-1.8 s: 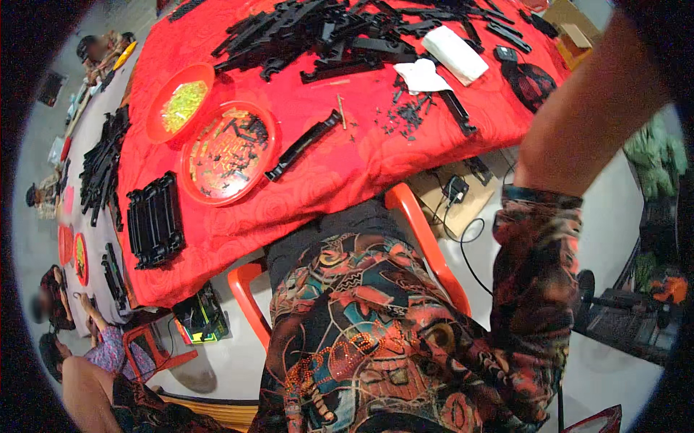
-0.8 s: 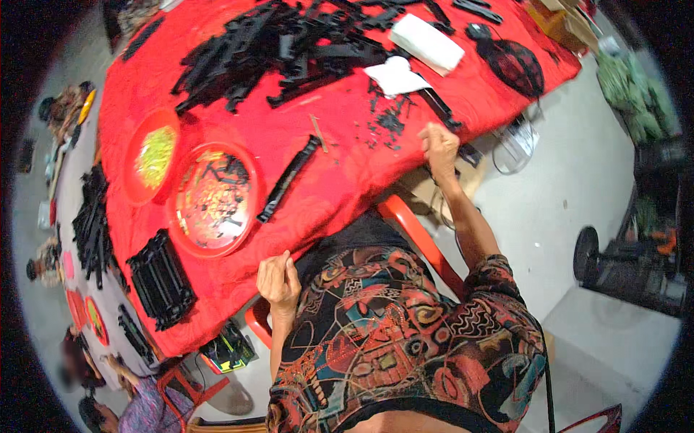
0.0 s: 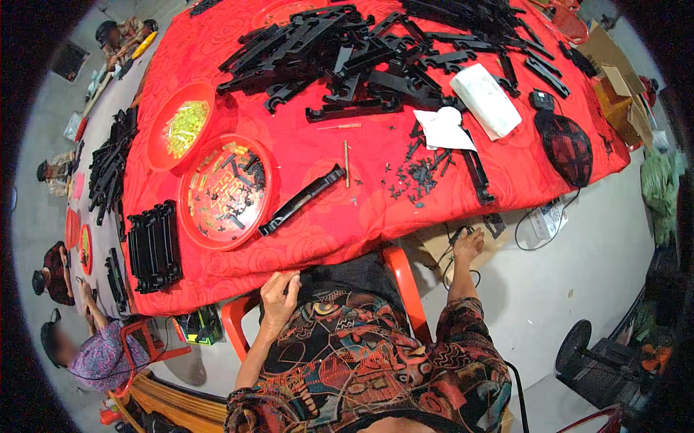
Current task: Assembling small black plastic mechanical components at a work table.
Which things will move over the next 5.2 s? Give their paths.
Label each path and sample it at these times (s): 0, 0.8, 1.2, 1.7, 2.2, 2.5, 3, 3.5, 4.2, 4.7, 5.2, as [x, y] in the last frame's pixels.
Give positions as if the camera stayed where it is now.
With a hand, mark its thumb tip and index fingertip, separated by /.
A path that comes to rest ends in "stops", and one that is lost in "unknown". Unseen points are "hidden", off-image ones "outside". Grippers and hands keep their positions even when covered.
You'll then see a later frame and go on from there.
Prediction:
long black plastic bar: [304, 199] [304, 199] [305, 197] [308, 204] [295, 225] [303, 224] [306, 221] [306, 219] [302, 229] [294, 232] [298, 228]
thin metal rod tool: [347, 163] [347, 163] [347, 163] [347, 163] [348, 158] [349, 160] [355, 164] [354, 168] [373, 136] [322, 154] [322, 154]
left hand: [294, 277]/[295, 273] [283, 268]/[280, 261] [290, 234]/[284, 216] [286, 237]/[285, 221] [279, 255]/[278, 239] [284, 250]/[282, 237] [292, 244]/[298, 227] [292, 239]/[294, 228] [287, 248]/[286, 239] [286, 251]/[285, 238] [288, 249]/[288, 232]
right hand: [465, 230]/[481, 229] [534, 246]/[528, 248] [412, 101]/[411, 98] [360, 158]/[369, 159] [352, 162]/[369, 161] [356, 159]/[361, 168] [359, 161]/[367, 158] [355, 166]/[363, 161] [377, 137]/[385, 131] [261, 196]/[265, 188] [252, 220]/[255, 209]

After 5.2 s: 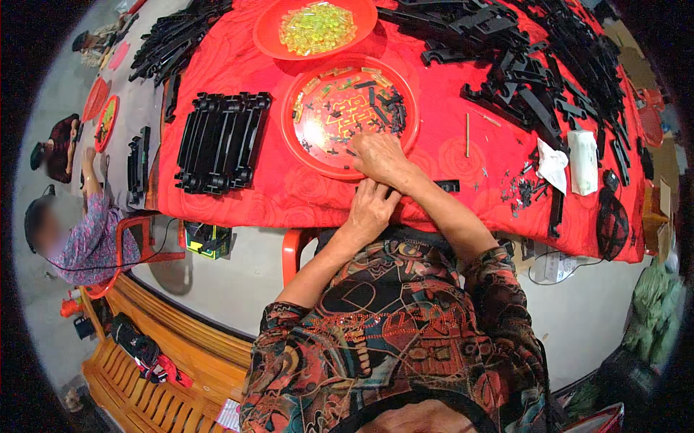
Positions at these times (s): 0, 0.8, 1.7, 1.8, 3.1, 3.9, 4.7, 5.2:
long black plastic bar: [415, 188] [411, 183] [410, 185] [409, 185] [409, 186] [408, 194] [404, 208] [401, 217]
small black plastic insert: hidden [414, 202] [435, 188] [433, 186] hidden hidden hidden hidden
left hand: [391, 203]/[399, 187] [405, 200]/[406, 200] [382, 202]/[383, 192] [382, 202]/[383, 191] [385, 199]/[394, 188] [390, 198]/[386, 189] [383, 213]/[379, 206] [391, 223]/[380, 225]
right hand: [357, 157]/[363, 147] [423, 209]/[426, 202] [435, 191]/[441, 195] [432, 190]/[438, 193] [416, 188]/[421, 181] [416, 193]/[421, 184] [413, 201]/[418, 193] [410, 212]/[411, 201]

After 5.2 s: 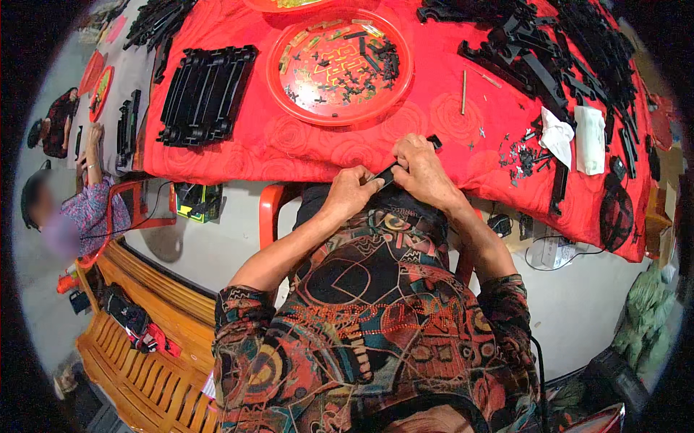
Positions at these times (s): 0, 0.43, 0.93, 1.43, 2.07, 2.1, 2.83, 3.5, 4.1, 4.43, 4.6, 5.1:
left hand: [379, 181]/[368, 183] [380, 184]/[371, 187] [377, 186]/[366, 192] [376, 185]/[366, 192] [379, 181]/[367, 182] [379, 181]/[367, 182] [376, 185]/[366, 187] [384, 183]/[373, 186] [382, 184]/[377, 191] [381, 184]/[377, 190] [380, 183]/[375, 186] [391, 173]/[370, 173]

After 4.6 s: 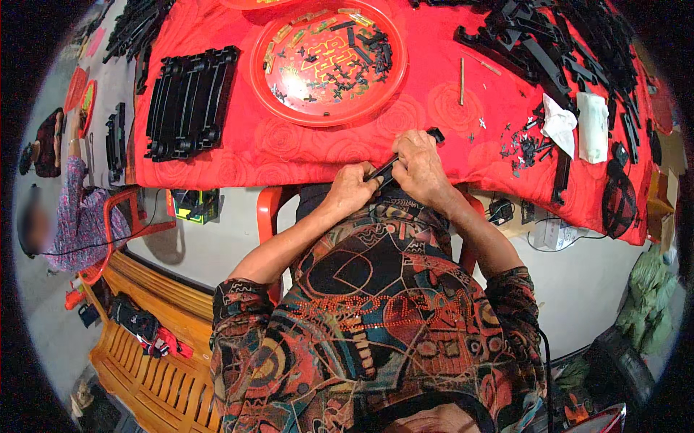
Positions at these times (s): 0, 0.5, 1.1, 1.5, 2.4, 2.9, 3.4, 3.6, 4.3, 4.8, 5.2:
long black plastic bar: [388, 169] [389, 161] [395, 140] [401, 135] [407, 135] stops
thin metal rod tool: [462, 81] [462, 81] [462, 81] [462, 81] [462, 81] [462, 81] [459, 82] [458, 81] [445, 113] [437, 126] [436, 126]
left hand: [378, 178]/[373, 181] [388, 168]/[366, 169] [390, 146]/[373, 137] [392, 140]/[387, 131] [403, 138]/[384, 133] [403, 136]/[384, 129] [402, 137]/[384, 131] [400, 135]/[381, 133] [404, 136]/[386, 130] stops
right hand: [401, 163]/[398, 152] [399, 159]/[401, 150] [409, 140]/[413, 129] [418, 135]/[422, 126] [420, 132]/[433, 111] [418, 132]/[429, 112] [456, 81]/[471, 82] [449, 82]/[466, 84] [441, 119]/[443, 103] [429, 127]/[437, 117] [430, 127]/[435, 123]

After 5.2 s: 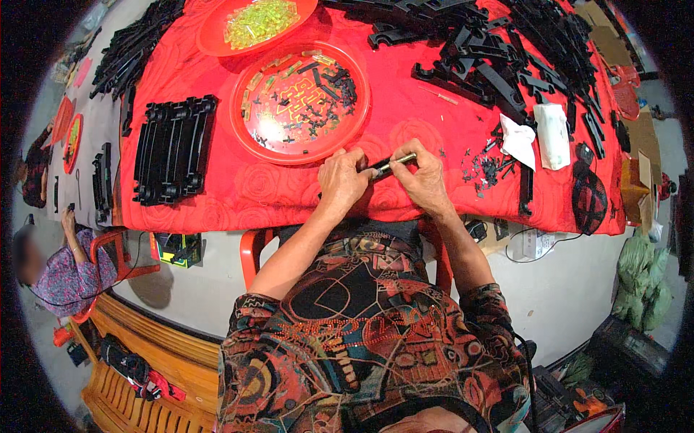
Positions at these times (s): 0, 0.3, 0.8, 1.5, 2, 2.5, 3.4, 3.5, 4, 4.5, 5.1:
left hand: [373, 173]/[358, 168] [373, 174]/[358, 169] [371, 174]/[358, 170] [372, 175]/[358, 170] [370, 175]/[355, 170] [371, 175]/[355, 172] [373, 175]/[357, 171] [373, 175]/[358, 171] [360, 184]/[369, 171] [353, 188]/[370, 173] [361, 185]/[368, 173]

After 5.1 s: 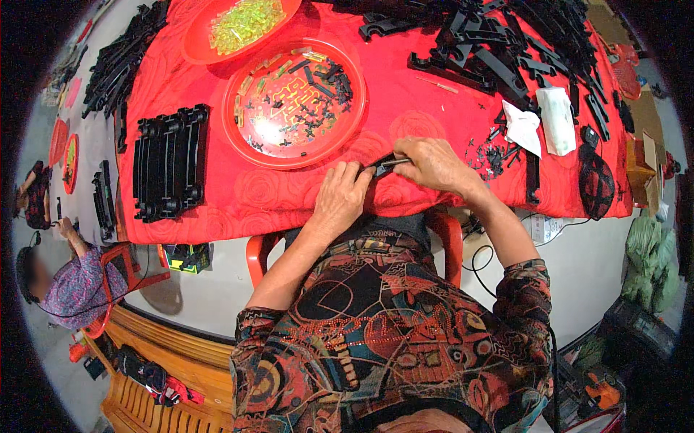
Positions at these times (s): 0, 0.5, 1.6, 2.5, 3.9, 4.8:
thin metal rod tool: [397, 161] [409, 154] [387, 171] [421, 157] [392, 165] [388, 163]
right hand: [402, 163]/[403, 154] [415, 159]/[414, 150] [393, 169]/[391, 166] [424, 164]/[421, 160] [396, 164]/[400, 156] [392, 159]/[396, 150]

